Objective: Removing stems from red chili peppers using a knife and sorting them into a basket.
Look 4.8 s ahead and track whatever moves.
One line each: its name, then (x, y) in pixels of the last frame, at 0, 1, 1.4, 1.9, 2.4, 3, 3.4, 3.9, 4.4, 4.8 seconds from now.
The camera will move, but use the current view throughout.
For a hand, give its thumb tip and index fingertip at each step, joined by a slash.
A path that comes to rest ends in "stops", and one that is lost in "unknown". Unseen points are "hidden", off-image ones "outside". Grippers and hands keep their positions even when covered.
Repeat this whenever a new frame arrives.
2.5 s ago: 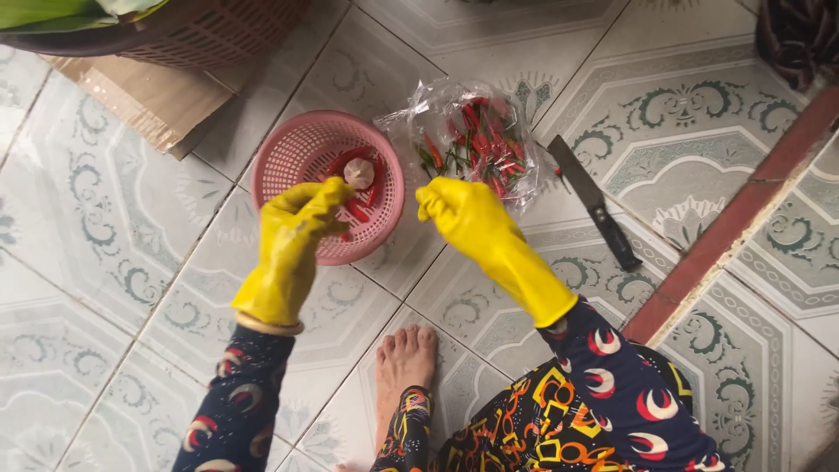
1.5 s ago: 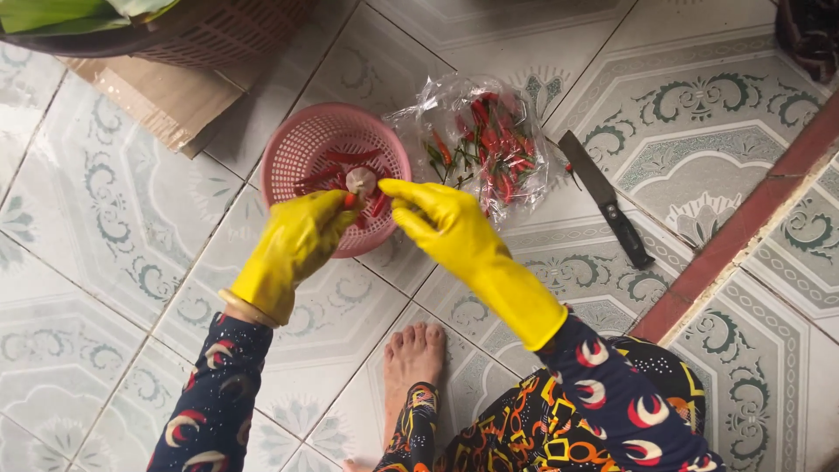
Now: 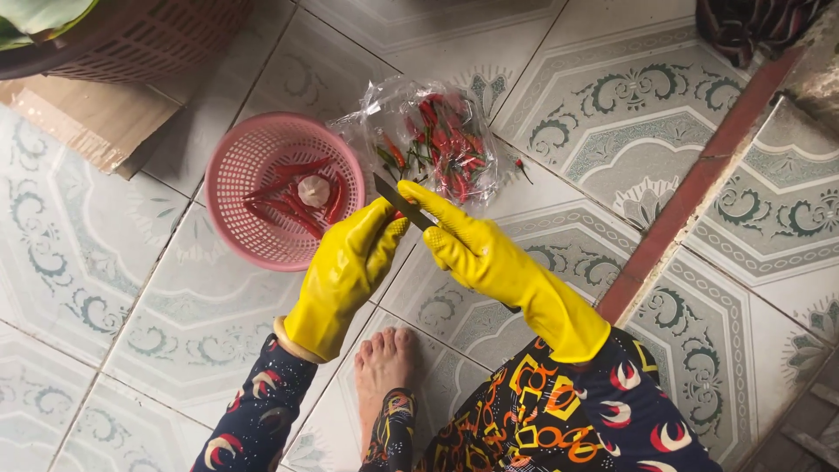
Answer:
black-handled knife: (433, 228) (525, 229) (546, 158) (556, 172) stops
bunch of red chili peppers: hidden hidden hidden (441, 117) (433, 139) (449, 174) (446, 175) (446, 182) (428, 171) (443, 187)
left hand: (408, 229)/(406, 203) (403, 147)/(398, 148) (408, 166)/(409, 165) (440, 142)/(449, 134) (426, 169)/(414, 156) (452, 180)/(458, 206) (452, 193)/(458, 214) (462, 185)/(466, 199) (433, 182)/(442, 203) (445, 201)/(444, 216)
right hand: (426, 228)/(404, 191) (474, 163)/(488, 125) (516, 156)/(524, 118) (490, 190)/(490, 147) (532, 147)/(525, 127) (488, 136)/(467, 139) (457, 165)/(451, 163) (466, 151)/(456, 151) (476, 183)/(469, 153) (475, 154)/(465, 151)

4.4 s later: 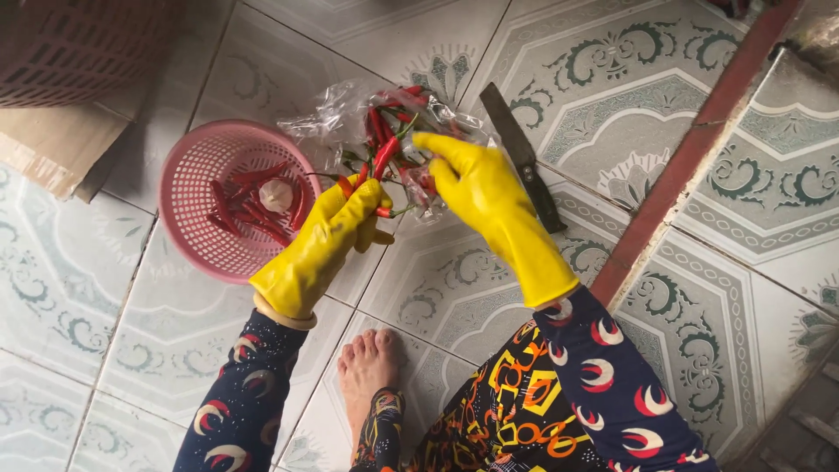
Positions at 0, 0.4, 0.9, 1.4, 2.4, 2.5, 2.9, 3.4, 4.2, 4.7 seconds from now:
bunch of red chili peppers: (371, 174) (394, 189) (393, 193) (400, 199) (362, 94) (350, 84) (312, 87) (327, 112) (324, 154) (344, 158)
left hand: (377, 187)/(393, 207) (396, 204)/(401, 219) (383, 217)/(389, 218) (404, 223)/(406, 235) (384, 97)/(399, 101) (369, 92)/(381, 93) (331, 97)/(333, 88) (345, 140)/(339, 114) (335, 165)/(352, 173) (363, 163)/(347, 159)
right hand: (433, 180)/(421, 148) (423, 151)/(415, 147) (440, 154)/(436, 148) (409, 155)/(393, 165) (385, 153)/(391, 161) (382, 135)/(387, 144) (364, 113)/(363, 111) (359, 123)/(360, 133) (325, 159)/(326, 125) (338, 135)/(348, 140)

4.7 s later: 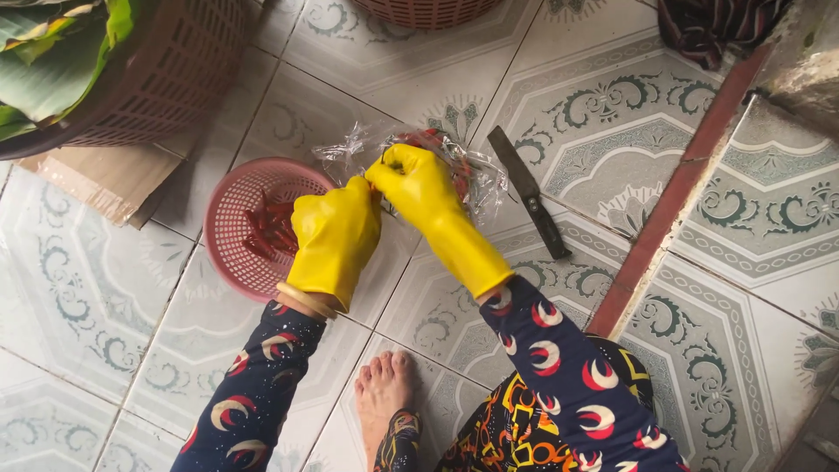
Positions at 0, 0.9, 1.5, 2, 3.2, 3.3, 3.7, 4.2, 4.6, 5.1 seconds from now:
small pink plastic basket: (275, 229) (275, 229) (275, 229) (275, 229) (307, 154) (303, 134) stops
clear plastic bag of chilies: (433, 168) (433, 168) (433, 168) (433, 168) (430, 152) (431, 138) (441, 125) stops
bunch of red chili peppers: (372, 187) (300, 220) hidden hidden hidden hidden hidden hidden hidden hidden
curved red chili pepper: hidden (299, 283) (306, 301) (306, 301) (306, 301) (306, 301) (306, 301) hidden hidden hidden
left hand: (389, 192)/(373, 189) (255, 232)/(263, 194) (304, 184)/(295, 185) (305, 168)/(295, 168) (353, 192)/(348, 189) (347, 174)/(342, 169) (350, 142)/(341, 130) (321, 286)/(306, 275) (328, 214)/(315, 210) (446, 99)/(449, 92)
right hand: (369, 167)/(377, 171) (427, 158)/(411, 163) (379, 208)/(373, 203) (365, 215)/(356, 208) (420, 152)/(425, 158) (425, 123)/(432, 124) (483, 130)/(467, 134) (480, 163)/(467, 152) (468, 190)/(453, 182) (474, 170)/(471, 159)

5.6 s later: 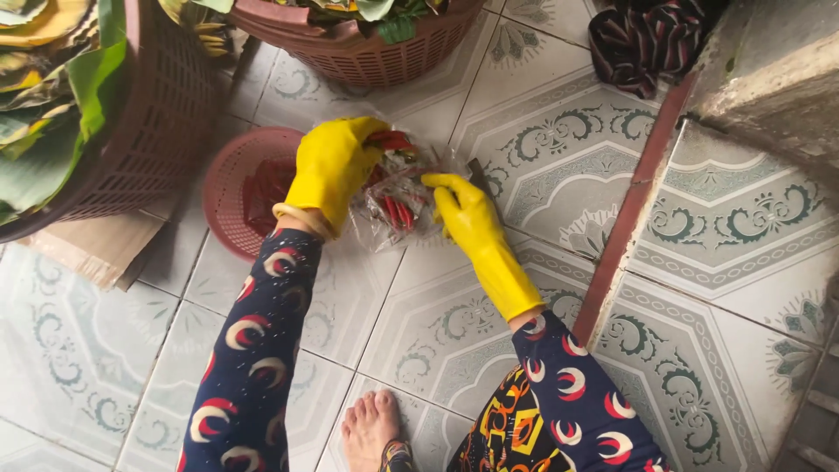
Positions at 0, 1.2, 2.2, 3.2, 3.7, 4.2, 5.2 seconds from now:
slender red chili peppers: (389, 139) (401, 174) (428, 182) hidden hidden hidden hidden
pair of red chili peppers: hidden hidden hidden hidden (409, 170) (397, 184) (385, 221)
left hand: (377, 150)/(384, 131) (372, 193)/(359, 159) (384, 241)/(398, 231) (354, 261)/(368, 212) (355, 205)/(351, 198) (363, 181)/(377, 187) (394, 231)/(391, 225)
right hand: (436, 195)/(426, 183) (419, 174)/(413, 189) (420, 214)/(418, 210) (367, 199)/(382, 177) (411, 190)/(423, 198) (404, 203)/(413, 211) (387, 202)/(390, 200)

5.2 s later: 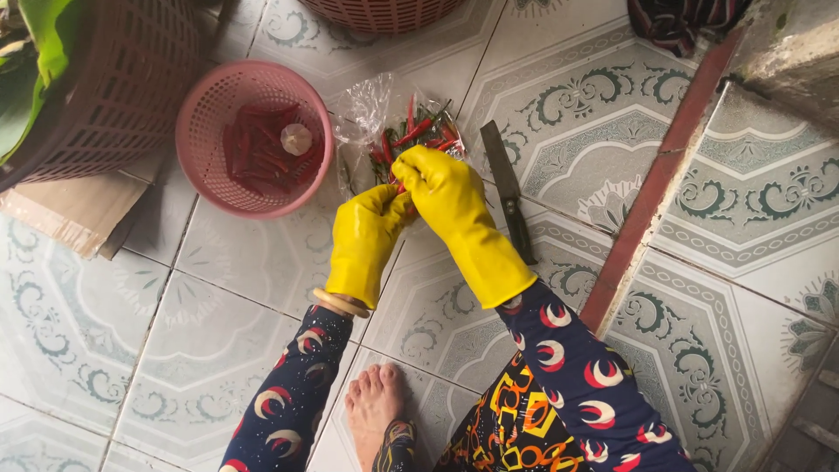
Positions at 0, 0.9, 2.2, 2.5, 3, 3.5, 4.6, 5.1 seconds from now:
red chili pepper: hidden hidden (389, 207) (391, 198) (390, 200) (391, 202) (401, 176) (393, 183)
left hand: (408, 199)/(404, 192) (341, 183)/(335, 163) (388, 220)/(386, 251) (385, 217)/(380, 249) (394, 216)/(386, 225) (390, 223)/(378, 228) (402, 189)/(396, 176) (395, 203)/(382, 199)
right hand: (402, 167)/(404, 164) (444, 134)/(447, 127) (395, 182)/(377, 171) (397, 176)/(374, 180) (384, 174)/(386, 190) (390, 173)/(405, 194) (410, 158)/(411, 162) (421, 172)/(417, 139)

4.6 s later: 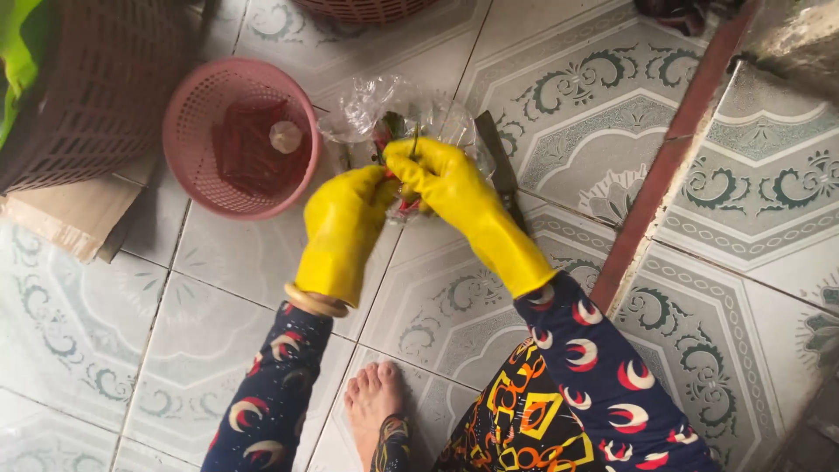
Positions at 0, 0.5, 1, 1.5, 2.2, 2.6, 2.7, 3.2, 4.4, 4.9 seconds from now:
clear plastic bag of chilies: (404, 136) (404, 136) (404, 136) (404, 136) (404, 136) (404, 136) (404, 136) (404, 136) (404, 168) (390, 180)
red chili pepper: hidden hidden hidden hidden (419, 139) (380, 167) (378, 166) (387, 156) hidden hidden
left hand: (391, 185)/(385, 171) (384, 199)/(371, 195) (255, 197)/(251, 164) (350, 187)/(361, 154) (351, 176)/(352, 155) (387, 156)/(387, 164) (387, 158)/(387, 163) (373, 160)/(379, 168) (410, 199)/(393, 190) (377, 203)/(371, 201)
right hand: (393, 154)/(396, 157) (409, 167)/(403, 133) (436, 159)/(417, 134) (407, 165)/(412, 144) (429, 175)/(435, 164) (400, 194)/(408, 190) (402, 190)/(412, 193) (386, 198)/(395, 179) (475, 196)/(483, 178) (472, 216)/(475, 193)

